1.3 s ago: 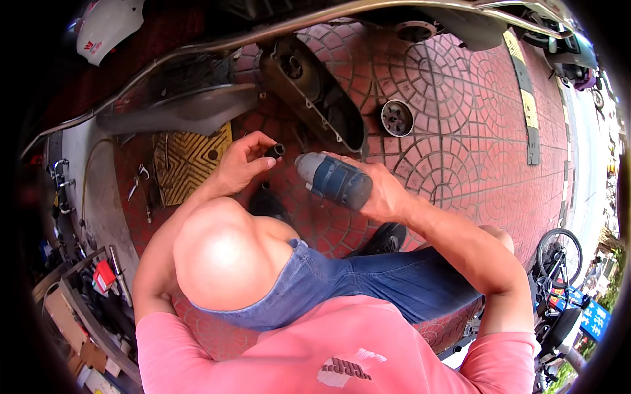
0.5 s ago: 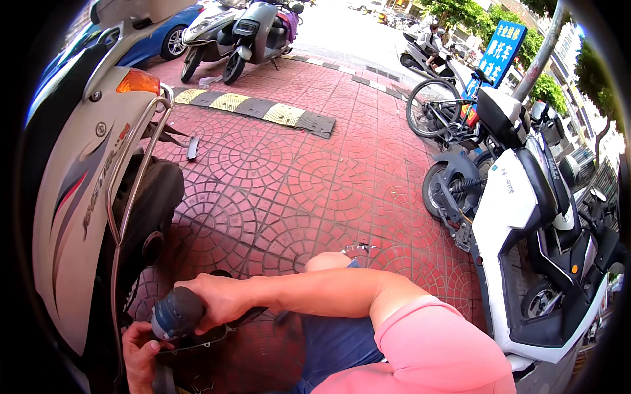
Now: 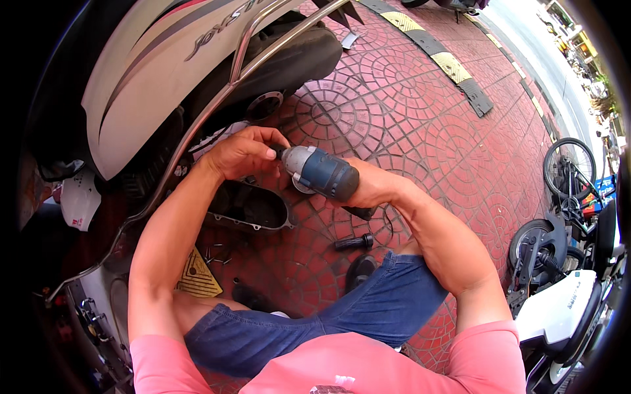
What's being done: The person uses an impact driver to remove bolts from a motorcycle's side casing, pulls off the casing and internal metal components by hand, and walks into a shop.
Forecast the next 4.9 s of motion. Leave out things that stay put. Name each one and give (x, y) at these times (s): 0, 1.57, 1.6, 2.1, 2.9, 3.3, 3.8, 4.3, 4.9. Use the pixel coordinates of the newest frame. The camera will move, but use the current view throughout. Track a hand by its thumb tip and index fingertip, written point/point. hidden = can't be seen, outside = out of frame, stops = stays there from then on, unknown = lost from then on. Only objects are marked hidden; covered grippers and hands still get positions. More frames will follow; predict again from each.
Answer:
blue cordless impact driver: (323, 172) (296, 142) (296, 142) (293, 138) (291, 137) (292, 135) (289, 133) (286, 133) (293, 133)
black impact socket: (278, 153) (283, 118) stops
left hand: (272, 154)/(286, 148) (260, 101)/(272, 111) (260, 101)/(272, 110) (260, 106)/(270, 112) (256, 107)/(273, 111) stops
right hand: (333, 208)/(310, 175) (323, 143)/(316, 134) (323, 143)/(317, 135) (323, 142)/(316, 131) (320, 138)/(316, 131) (319, 139)/(317, 131) (318, 136)/(310, 125) (313, 135)/(308, 127) (320, 141)/(316, 132)

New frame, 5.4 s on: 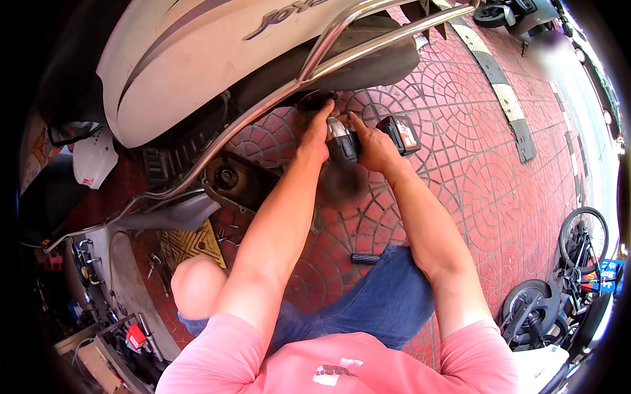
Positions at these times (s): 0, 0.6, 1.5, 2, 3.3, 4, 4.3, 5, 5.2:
blue cordless impact driver: (344, 145) (356, 216) (260, 288) (281, 284) (291, 281) stops
long metal transmission casing: (246, 185) (246, 185) (246, 185) (246, 185) (246, 185) (246, 185) (246, 185) (258, 192) (258, 194)
left hand: (331, 101)/(338, 107) (354, 168)/(361, 172) (264, 240)/(268, 247) (267, 248)/(268, 252) (263, 261)/(261, 258) (233, 240)/(232, 238) (235, 209)/(241, 204) (255, 220)/(261, 218) (257, 223)/(264, 222)
right hand: (361, 148)/(355, 111) (378, 217)/(379, 209) (276, 285)/(275, 263) (281, 265)/(281, 245) (280, 294)/(278, 271) (291, 251)/(294, 233) (310, 202)/(320, 185) (325, 204)/(338, 192) (330, 202)/(341, 192)

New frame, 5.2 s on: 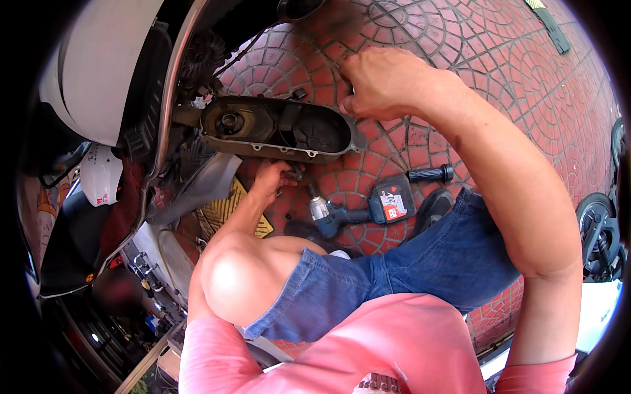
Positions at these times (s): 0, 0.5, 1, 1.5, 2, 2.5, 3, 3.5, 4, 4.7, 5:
long metal transmission casing: (276, 129) (287, 113) (279, 87) (289, 83) (285, 80) (282, 68) (276, 61) (278, 96) (283, 79) (300, 59) (297, 68)
left hand: (288, 164)/(297, 160) (301, 148)/(316, 151) (308, 126)/(325, 124) (316, 116)/(326, 114) (315, 110)/(327, 105) (318, 89)/(331, 90) (313, 76)/(337, 79) (303, 119)/(314, 140) (260, 113)/(277, 117) (205, 88)/(215, 74) (207, 96)/(220, 87)
right hand: (354, 101)/(366, 87) (358, 77)/(361, 52) (366, 97)/(387, 84) (389, 173)/(405, 148) (390, 162)/(407, 140) (387, 156)/(405, 136) (327, 52)/(344, 75) (299, 138)/(307, 145) (289, 123)/(300, 116) (286, 138)/(306, 107) (285, 133)/(318, 132)

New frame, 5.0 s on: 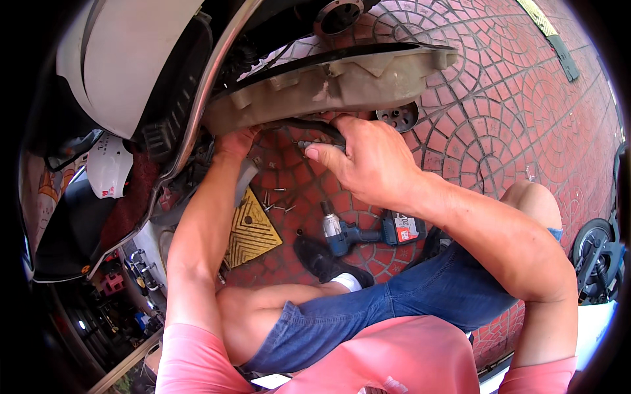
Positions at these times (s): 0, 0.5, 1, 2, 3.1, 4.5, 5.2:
long metal transmission casing: (330, 87) (320, 74) (304, 67) (273, 58) (266, 56) (263, 57) (287, 39)
left hand: (228, 103)/(242, 95) (227, 113)/(237, 108) (228, 111)/(241, 108) (189, 95)/(180, 108) (192, 76)/(192, 76) (192, 73)/(184, 80) (203, 96)/(224, 119)
right hand: (317, 151)/(347, 153) (328, 123)/(332, 112) (320, 97)/(340, 112) (309, 50)/(316, 71) (306, 33)/(309, 52) (303, 24)/(314, 36) (308, 23)/(315, 39)

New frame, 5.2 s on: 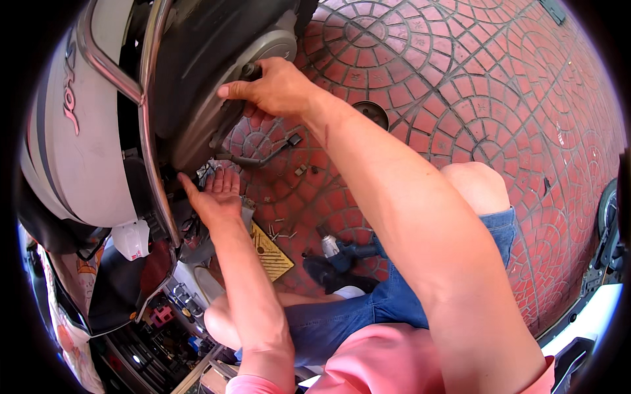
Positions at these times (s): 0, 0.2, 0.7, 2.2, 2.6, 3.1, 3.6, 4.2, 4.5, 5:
long metal transmission casing: (225, 98) (225, 101) (227, 103) (217, 112) (207, 124) (214, 124) hidden hidden hidden hidden
left hand: (178, 173)/(208, 176) (164, 166)/(204, 165) (161, 156)/(200, 148) (165, 154)/(208, 142) (170, 145)/(205, 137) (176, 140)/(207, 133) unknown
right hand: (222, 93)/(241, 97) (221, 92)/(255, 98) (215, 94)/(228, 106) (219, 89)/(229, 102) (226, 97)/(232, 107) (350, 238)/(355, 229) (334, 180)/(344, 172) (359, 12)/(348, 24) (388, 36)/(376, 42) (364, 28)/(352, 36)

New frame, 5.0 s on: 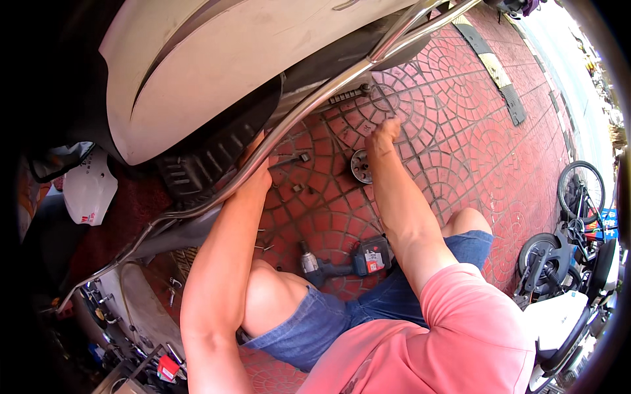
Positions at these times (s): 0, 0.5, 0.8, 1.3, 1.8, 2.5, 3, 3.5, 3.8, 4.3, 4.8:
long metal transmission casing: hidden (308, 95) (324, 92) (320, 94) (304, 110) stops
right hand: (399, 98)/(383, 98) (345, 122)/(335, 126) (313, 136)/(301, 140) (312, 140)/(302, 142) (274, 211)/(266, 217) (350, 191)/(352, 187) (279, 243)/(280, 229) (271, 235)/(272, 230) (265, 160)/(263, 155) (258, 92)/(249, 78) (251, 90)/(245, 73)

